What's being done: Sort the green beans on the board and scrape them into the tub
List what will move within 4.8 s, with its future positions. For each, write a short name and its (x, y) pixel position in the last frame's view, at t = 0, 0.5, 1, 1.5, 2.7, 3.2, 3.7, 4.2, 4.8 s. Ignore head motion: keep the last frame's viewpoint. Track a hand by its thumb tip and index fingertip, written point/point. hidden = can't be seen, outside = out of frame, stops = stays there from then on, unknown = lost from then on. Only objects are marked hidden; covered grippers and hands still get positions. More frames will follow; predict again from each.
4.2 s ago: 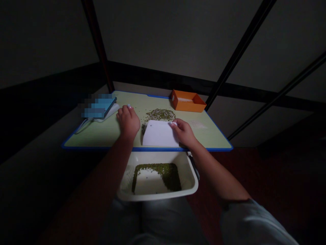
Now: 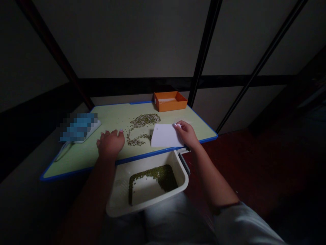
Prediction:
white plastic scraper: (166, 136) (166, 141) (166, 128) (166, 132) (167, 131) (168, 131) (165, 133) (165, 135) (160, 138)
right hand: (173, 124)/(176, 129) (169, 127)/(172, 130) (175, 118)/(177, 123) (173, 121)/(175, 125) (176, 120)/(177, 124) (175, 121)/(177, 125) (172, 122)/(174, 125) (171, 124)/(174, 127) (166, 126)/(168, 129)

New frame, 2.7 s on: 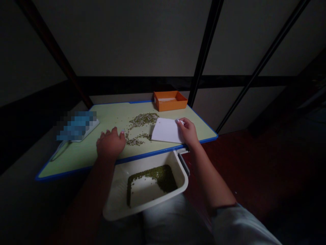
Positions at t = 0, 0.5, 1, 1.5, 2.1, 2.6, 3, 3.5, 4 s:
white plastic scraper: (167, 131) (167, 131) (165, 133) (164, 135) (160, 137) (163, 132) (163, 134) (157, 145) (151, 149)
right hand: (175, 120)/(177, 124) (175, 121)/(176, 125) (171, 122)/(174, 125) (171, 123)/(173, 127) (165, 126)/(168, 128) (172, 122)/(173, 127) (173, 123)/(175, 127) (168, 152)/(166, 155) (157, 162)/(148, 156)

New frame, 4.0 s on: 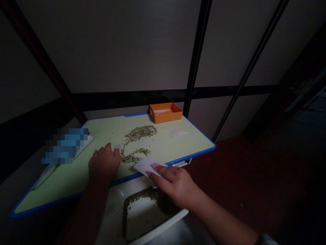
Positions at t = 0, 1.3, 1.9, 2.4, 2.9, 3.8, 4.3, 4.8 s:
white plastic scraper: (150, 167) (151, 154) (162, 136) (158, 138) (152, 143) (154, 143) (166, 137) (163, 138)
right hand: (157, 181)/(147, 175) (155, 167)/(148, 156) (165, 147)/(161, 137) (166, 140)/(160, 139) (160, 140)/(155, 143) (161, 131)/(164, 136) (176, 128)/(174, 132) (170, 129)/(169, 132)

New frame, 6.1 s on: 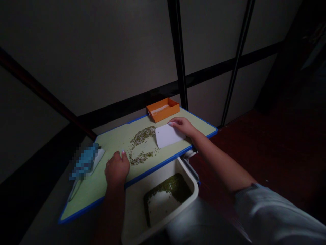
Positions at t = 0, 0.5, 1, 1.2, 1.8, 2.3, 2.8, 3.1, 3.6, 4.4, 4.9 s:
white plastic scraper: (169, 135) (169, 135) (170, 135) (169, 136) (172, 129) (170, 133) (170, 130) (167, 136) (169, 138) (165, 142) (163, 145)
right hand: (169, 124)/(168, 125) (169, 124)/(169, 125) (169, 124)/(169, 125) (169, 124)/(168, 126) (174, 118)/(173, 120) (171, 122)/(170, 124) (173, 119)/(172, 120) (168, 126)/(166, 126) (168, 126)/(167, 127) (165, 130)/(164, 131) (165, 133)/(164, 135)

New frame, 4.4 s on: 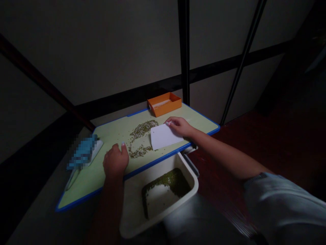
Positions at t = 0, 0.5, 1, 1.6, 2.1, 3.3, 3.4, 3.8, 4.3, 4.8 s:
white plastic scraper: (165, 137) (163, 139) (167, 139) (176, 138) (175, 139) (165, 150) (165, 151) (166, 150) (180, 132) (162, 143)
right hand: (166, 124)/(164, 125) (165, 127)/(164, 129) (169, 127)/(168, 130) (179, 127)/(179, 129) (179, 127)/(180, 129) (171, 137)/(171, 139) (171, 136)/(171, 138) (174, 138)/(173, 139) (188, 123)/(189, 126) (173, 143)/(175, 146)

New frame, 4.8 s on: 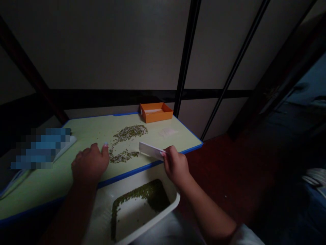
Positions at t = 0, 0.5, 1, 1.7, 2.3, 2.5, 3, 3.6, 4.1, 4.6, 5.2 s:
white plastic scraper: (152, 151) (155, 148) (151, 148) (148, 149) (142, 157) (134, 156) (133, 156) (135, 151) (155, 135) (148, 140) (166, 122)
right hand: (163, 153)/(164, 156) (163, 148)/(163, 152) (161, 147)/(161, 150) (159, 147)/(159, 149) (149, 159)/(152, 162) (142, 164)/(144, 165) (139, 168)/(140, 166) (143, 162)/(140, 160) (160, 140)/(161, 141) (153, 150)/(152, 148) (170, 126)/(170, 128)

